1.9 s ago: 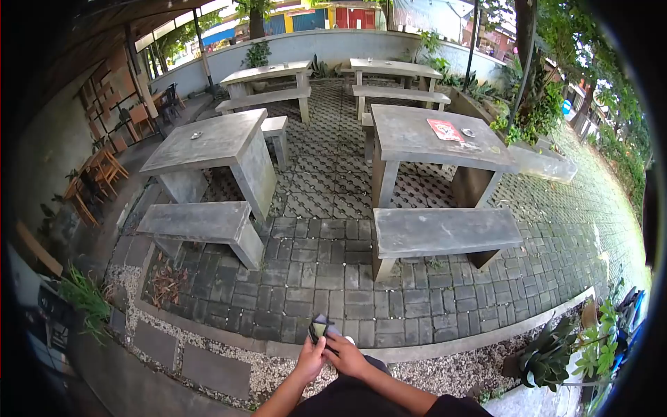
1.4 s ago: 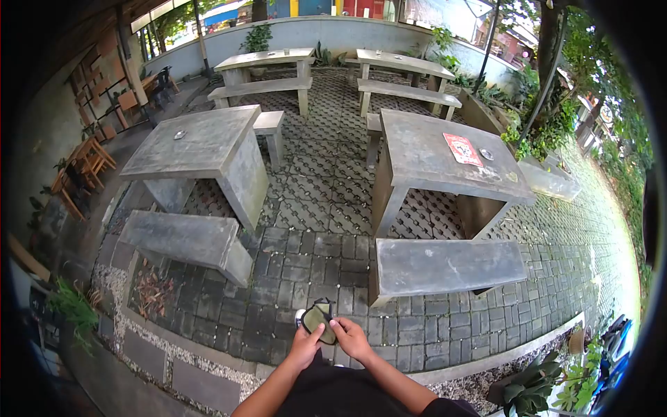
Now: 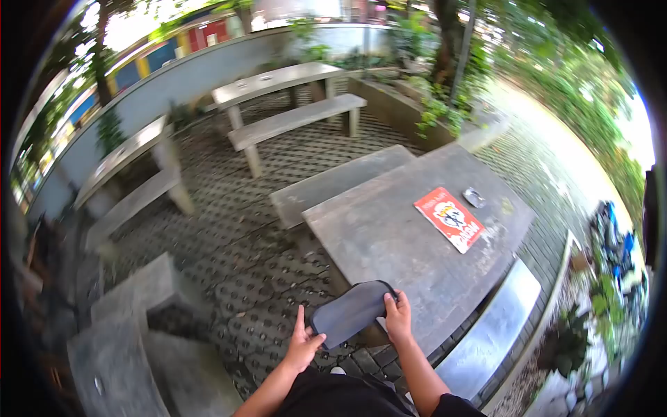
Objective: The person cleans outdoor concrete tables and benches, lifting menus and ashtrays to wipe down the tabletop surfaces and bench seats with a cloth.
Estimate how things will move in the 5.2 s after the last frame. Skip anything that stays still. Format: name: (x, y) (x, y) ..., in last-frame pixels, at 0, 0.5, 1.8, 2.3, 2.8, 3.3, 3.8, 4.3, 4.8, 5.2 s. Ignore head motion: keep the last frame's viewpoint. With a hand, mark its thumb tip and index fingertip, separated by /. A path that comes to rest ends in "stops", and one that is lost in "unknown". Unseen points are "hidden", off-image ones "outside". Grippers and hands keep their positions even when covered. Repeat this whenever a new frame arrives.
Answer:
gray and olive cloth: (351, 312) (393, 295) (470, 252) (435, 210) (429, 267) (415, 342) (362, 237) (415, 275) (466, 309) (478, 299)
red menu: (449, 219) (449, 219) (383, 190) (369, 155) (420, 170) (417, 186) (420, 184) (413, 177) (409, 161) (407, 156)
left hand: (324, 338)/(300, 308) (358, 289)/(367, 279) (347, 191)/(353, 183) (326, 156)/(328, 150) (377, 169)/(381, 162) (382, 180)/(387, 175) (378, 174)/(384, 170) (375, 175)/(378, 170) (371, 162)/(374, 156) (368, 159)/(370, 154)
right hand: (387, 294)/(384, 291) (385, 294)/(410, 292) (463, 240)/(479, 246) (422, 214)/(436, 211) (349, 198)/(361, 195) (415, 329)/(432, 343) (340, 245)/(361, 239) (353, 223)/(367, 223) (464, 299)/(477, 309) (341, 190)/(351, 183)

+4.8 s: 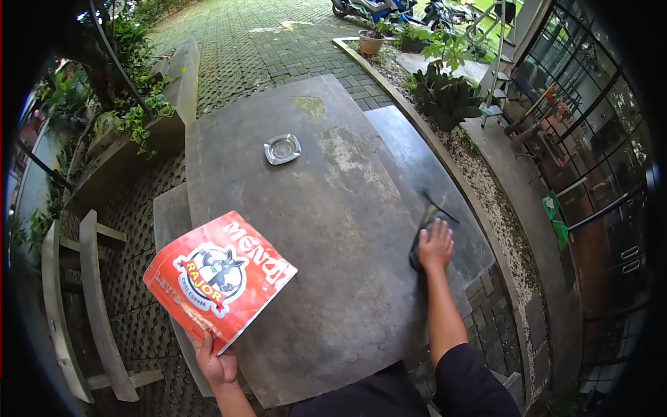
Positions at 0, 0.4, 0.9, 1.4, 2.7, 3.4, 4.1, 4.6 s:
gray and olive cloth: (427, 236) (420, 215) (410, 189) hidden (217, 253) (392, 202) (227, 302) (380, 245)
red menu: (219, 279) (212, 281) (226, 271) (199, 270) (272, 313) (273, 307) (257, 376) (299, 330)
left hand: (204, 332)/(188, 314) (199, 337)/(183, 319) (206, 321)/(193, 305) (184, 335)/(171, 318) (244, 345)/(224, 336) (245, 343)/(223, 333) (246, 411)/(235, 403) (263, 358)/(254, 341)
right hand: (415, 233)/(431, 220) (228, 358)/(217, 339) (397, 184)/(412, 173) (234, 249)/(229, 228) (196, 269)/(190, 243) (376, 200)/(398, 185) (205, 322)/(198, 294) (368, 246)/(379, 220)

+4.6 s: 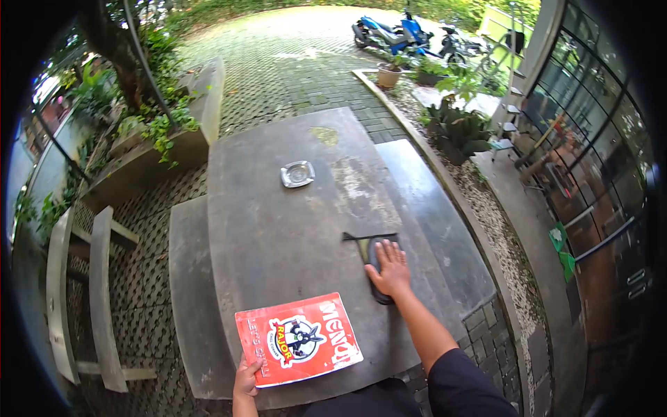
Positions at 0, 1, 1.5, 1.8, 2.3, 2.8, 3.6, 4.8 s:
gray and olive cloth: (379, 267) (276, 384) (438, 326) (438, 311) (428, 289) (383, 201) (272, 174) (242, 158)
red menu: (297, 339) (237, 316) (322, 280) (331, 282) stops
square metal ashtray: (297, 174) (297, 174) (297, 174) (297, 174) (297, 174) (248, 247) (244, 278) (246, 279)
left hand: (260, 360)/(253, 345) (210, 337)/(208, 323) (285, 296)/(283, 286) (293, 301)/(274, 285) (286, 186)/(272, 184) (241, 264)/(234, 256) (234, 296)/(230, 290) (235, 297)/(232, 289)
right hand: (368, 267)/(380, 244) (256, 409)/(240, 390) (421, 329)/(441, 306) (432, 311)/(454, 295) (419, 290)/(439, 271) (370, 199)/(388, 184) (264, 174)/(270, 159) (247, 173)/(243, 163)

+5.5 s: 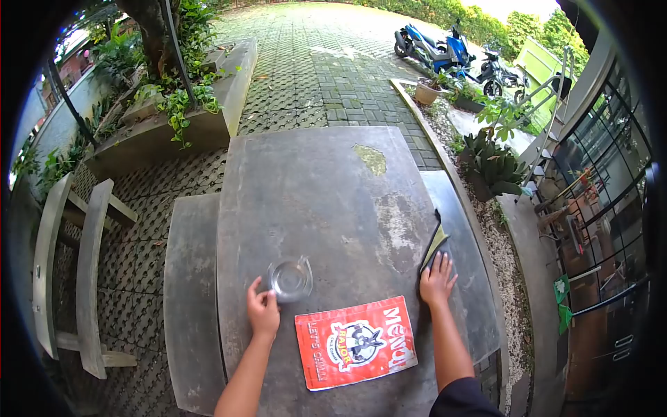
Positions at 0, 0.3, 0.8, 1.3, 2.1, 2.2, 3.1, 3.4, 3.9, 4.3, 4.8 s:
gray and olive cloth: (435, 254) (446, 295) (457, 359) outside outside outside outside outside (99, 396) (102, 359) (134, 334)
square metal ashtray: (289, 279) (333, 253) (340, 255) stops
left hand: (272, 292)/(261, 280) (317, 265)/(307, 254) (325, 278)/(314, 270) outside outside outside outside outside (95, 397)/(95, 395) (95, 354)/(97, 352) (124, 327)/(125, 325)
right hand: (426, 269)/(441, 254) (428, 319)/(444, 301) (444, 380)/(450, 372) outside outside outside outside outside (103, 396)/(106, 395) (108, 367)/(109, 362) (139, 352)/(142, 341)

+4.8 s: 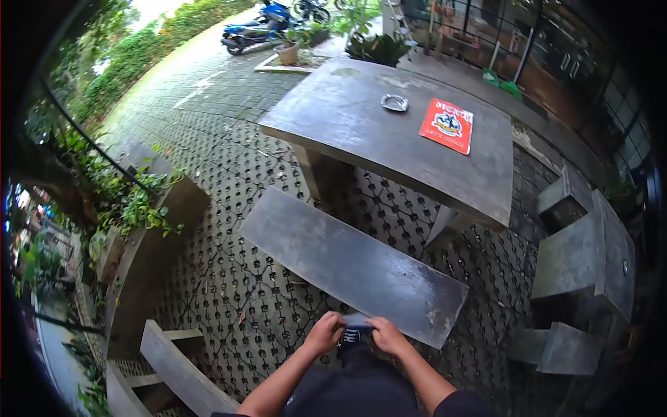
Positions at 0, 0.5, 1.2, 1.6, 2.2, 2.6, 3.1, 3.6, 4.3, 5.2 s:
gray and olive cloth: (356, 321) (384, 287) (305, 216) (271, 205) (367, 247) (451, 295) (420, 294) (291, 219) (272, 215) (443, 331)
left hand: (343, 330)/(343, 323) (330, 294)/(331, 273) (289, 258)/(264, 239) (283, 283)/(269, 257) (283, 260)/(261, 233) (274, 257)/(255, 232) (283, 258)/(260, 232) (287, 264)/(265, 241) (284, 264)/(269, 252) (272, 257)/(256, 232)
right hand: (376, 332)/(366, 321) (374, 311)/(386, 300) (300, 208)/(316, 199) (248, 201)/(259, 192) (357, 237)/(373, 230) (450, 284)/(466, 282) (413, 288)/(432, 288) (282, 219)/(294, 208) (264, 216)/(268, 204) (444, 327)/(457, 324)

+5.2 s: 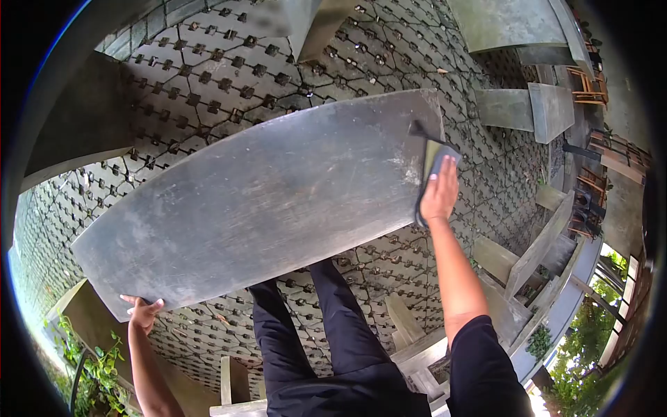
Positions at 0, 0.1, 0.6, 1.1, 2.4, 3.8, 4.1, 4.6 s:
gray and olive cloth: (436, 179) (440, 180) (328, 218) (170, 274) (257, 400) (539, 270) (579, 189) (560, 61)
left hand: (160, 299)/(123, 297) (161, 301)/(124, 298) (165, 298)/(125, 300) (156, 295)/(129, 296) (256, 416)/(241, 404) (540, 269)/(539, 259) (580, 194)/(576, 179) (566, 59)/(558, 55)
right hand: (434, 174)/(448, 155) (443, 179)/(454, 163) (314, 228)/(330, 200) (165, 283)/(163, 260) (271, 400)/(261, 388) (541, 278)/(537, 270) (581, 200)/(578, 195) (560, 68)/(557, 63)

